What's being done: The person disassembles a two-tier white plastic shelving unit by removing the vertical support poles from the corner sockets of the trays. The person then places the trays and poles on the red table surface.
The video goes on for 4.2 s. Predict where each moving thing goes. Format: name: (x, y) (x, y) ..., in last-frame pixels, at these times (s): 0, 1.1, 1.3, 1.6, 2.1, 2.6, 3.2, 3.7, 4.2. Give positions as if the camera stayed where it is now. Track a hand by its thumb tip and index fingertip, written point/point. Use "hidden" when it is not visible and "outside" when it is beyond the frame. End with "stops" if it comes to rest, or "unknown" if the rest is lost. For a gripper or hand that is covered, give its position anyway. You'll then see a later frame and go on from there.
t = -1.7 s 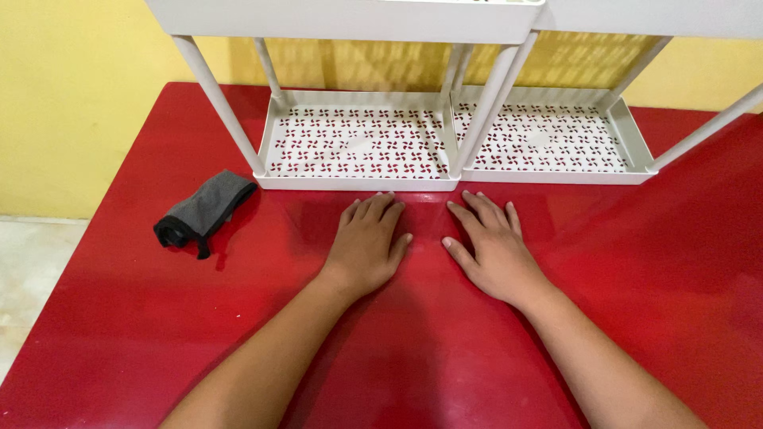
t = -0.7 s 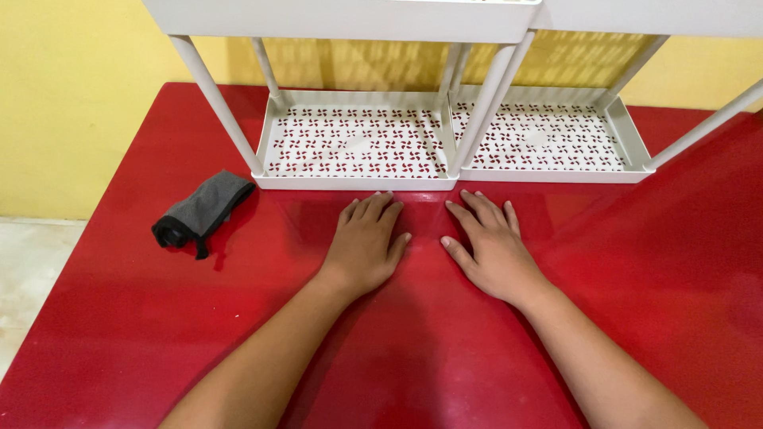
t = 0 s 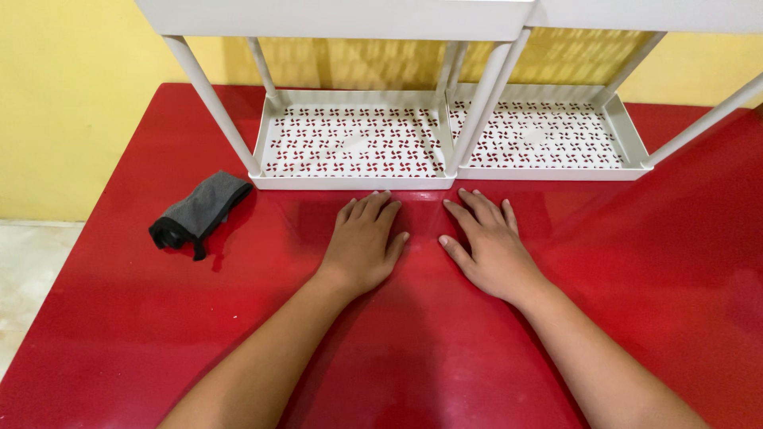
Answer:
gray cloth with black trim: (200, 211) (200, 211) (200, 211) (200, 211) (200, 211) (200, 211) (229, 202) (292, 223) (443, 236)
left hand: (403, 236)/(395, 202) (405, 243)/(397, 209) (405, 245)/(397, 213) (402, 247)/(395, 214) (402, 247)/(394, 213) (352, 238)/(345, 209) (242, 225)/(207, 189) (305, 244)/(276, 211) (422, 277)/(440, 243)

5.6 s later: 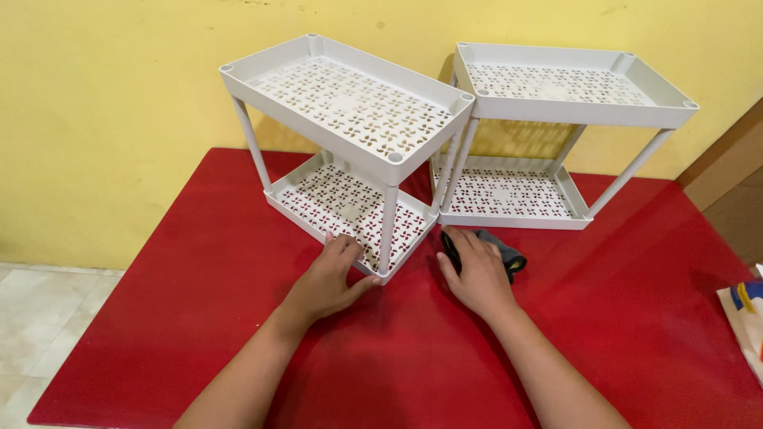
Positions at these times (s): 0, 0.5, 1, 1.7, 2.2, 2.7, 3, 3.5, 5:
white perforated tray with four poles: (351, 212) (357, 223) stops
left hand: (379, 281)/(366, 254) (326, 239)/(340, 234) (307, 218)/(319, 236) (284, 186)/(279, 143) (280, 190)/(277, 148) (283, 187)/(282, 149) (284, 185)/(284, 150) (280, 187)/(283, 153) (284, 196)/(310, 194)
right hand: (440, 256)/(447, 229) (445, 228)/(466, 188) (438, 196)/(454, 152) (436, 183)/(445, 140) (432, 186)/(445, 141) (431, 185)/(446, 139) (431, 183)/(447, 138) (430, 181)/(443, 137) (424, 185)/(441, 151)

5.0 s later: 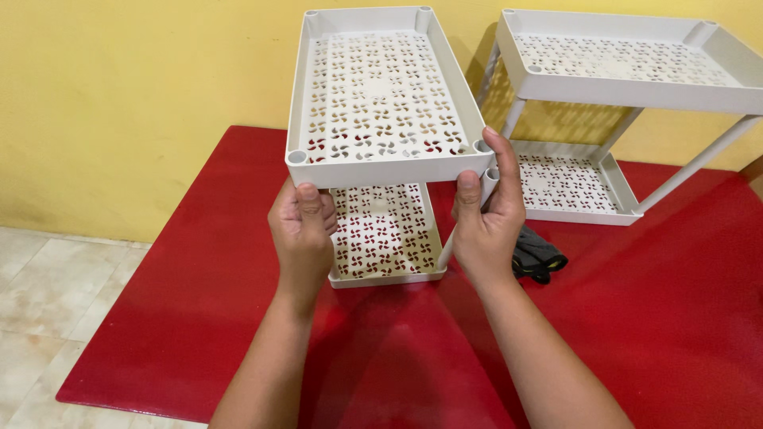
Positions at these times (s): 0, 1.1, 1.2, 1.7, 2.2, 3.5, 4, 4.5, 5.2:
white perforated plastic tray: (377, 91) (374, 90) (371, 90) (365, 95) (349, 101) (382, 109) (377, 111) (372, 109) (370, 113)
white perforated tray with four poles: (380, 214) (378, 217) (378, 218) (387, 218) (359, 214) (374, 221) (372, 225) stops
left hand: (308, 185)/(335, 182) (300, 200)/(330, 210) (307, 200)/(337, 213) (378, 221)/(400, 215) (445, 228)/(433, 189) (252, 157)/(257, 154) (247, 171)/(264, 174) (234, 177)/(263, 186) (242, 169)/(257, 203)
right hand: (466, 174)/(485, 134) (465, 168)/(485, 133) (462, 170)/(478, 133) (487, 160)/(505, 120) (492, 160)/(496, 115) (522, 151)/(543, 111) (525, 150)/(545, 113) (516, 155)/(538, 118) (512, 158)/(531, 124)

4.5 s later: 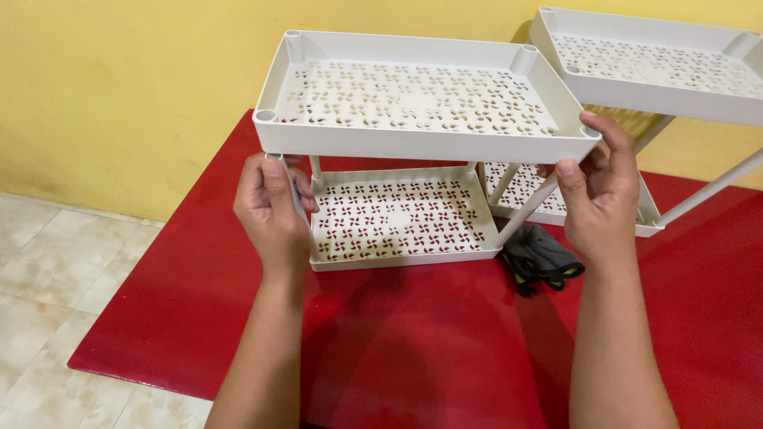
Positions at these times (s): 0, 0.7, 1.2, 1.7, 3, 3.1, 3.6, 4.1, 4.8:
white perforated plastic tray: (416, 101) (413, 106) (411, 108) (413, 111) (408, 87) (425, 81) (464, 62) (503, 67) (457, 79)
white perforated tray with four poles: (399, 219) (400, 222) (407, 223) (407, 223) (407, 223) (407, 223) (390, 229) (363, 220) (341, 212)
left hand: (272, 160)/(298, 171) (280, 152)/(291, 188) (191, 147)/(238, 144) (300, 75)/(307, 57) (255, 225)/(228, 205) (363, 256)/(353, 249) (419, 278)/(414, 268) (355, 237)/(335, 251) (304, 218)/(313, 214)
right hand: (558, 160)/(584, 124) (553, 163)/(576, 130) (549, 172)/(572, 132) (543, 170)/(569, 128) (503, 188)/(538, 157) (510, 184)/(548, 159) (522, 173)/(569, 162) (531, 170)/(583, 161) (521, 176)/(568, 150)

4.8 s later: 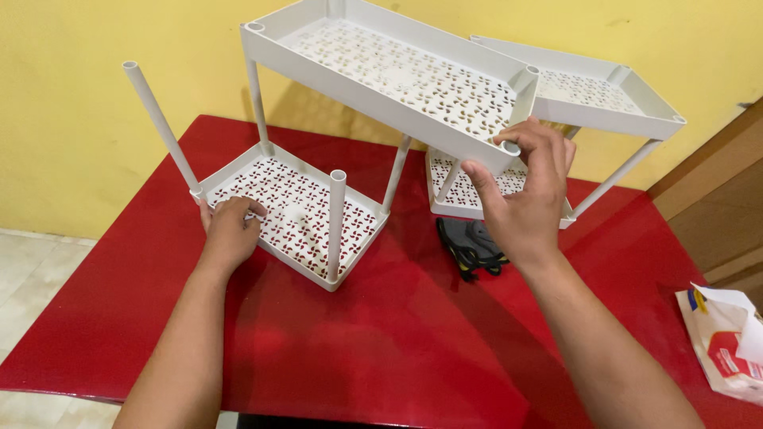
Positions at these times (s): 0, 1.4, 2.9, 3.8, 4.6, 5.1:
white perforated plastic tray: (399, 79) (385, 174) (373, 198) (373, 198) (381, 190) (371, 195)
white perforated tray with four poles: (293, 213) (254, 221) (275, 225) (281, 224) (289, 217) (289, 217)
left hand: (254, 221)/(264, 216) (188, 227)/(184, 206) (211, 211)/(206, 196) (215, 210)/(208, 196) (182, 189)/(186, 182) (326, 368)/(321, 362)
right hand: (461, 165)/(499, 139) (378, 230)/(402, 216) unknown

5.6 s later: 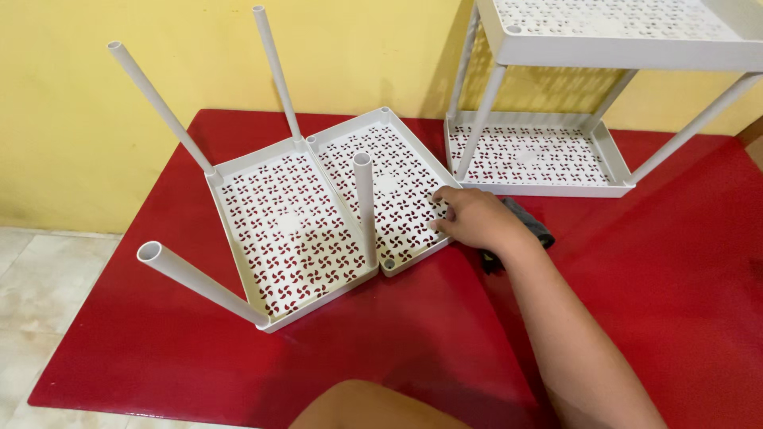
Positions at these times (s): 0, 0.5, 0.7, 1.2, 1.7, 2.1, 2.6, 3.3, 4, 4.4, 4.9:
white perforated plastic tray: (386, 185) (392, 189) (395, 189) (398, 186) (413, 179) (405, 187) (404, 192) stops
white perforated tray with four poles: (288, 224) (288, 224) (288, 224) (288, 224) (277, 228) (274, 213) (275, 211) (273, 208) (281, 208) (284, 215) (283, 235)
left hand: outside outside outside/(547, 424) (426, 308)/(414, 307) (378, 270)/(354, 245) (357, 262)/(342, 261) (349, 263)/(341, 255) (348, 263)/(340, 257) (347, 264)/(343, 251) (346, 274)/(341, 261) (344, 275)/(341, 265)
right hand: (434, 226)/(436, 201) (438, 235)/(437, 209) (442, 242)/(444, 223) (446, 261)/(452, 245) (438, 256)/(449, 245) (436, 259)/(453, 248) (442, 252)/(456, 254) (441, 250)/(452, 252) (465, 261)/(441, 242) (468, 263)/(447, 246) (465, 263)/(446, 246)

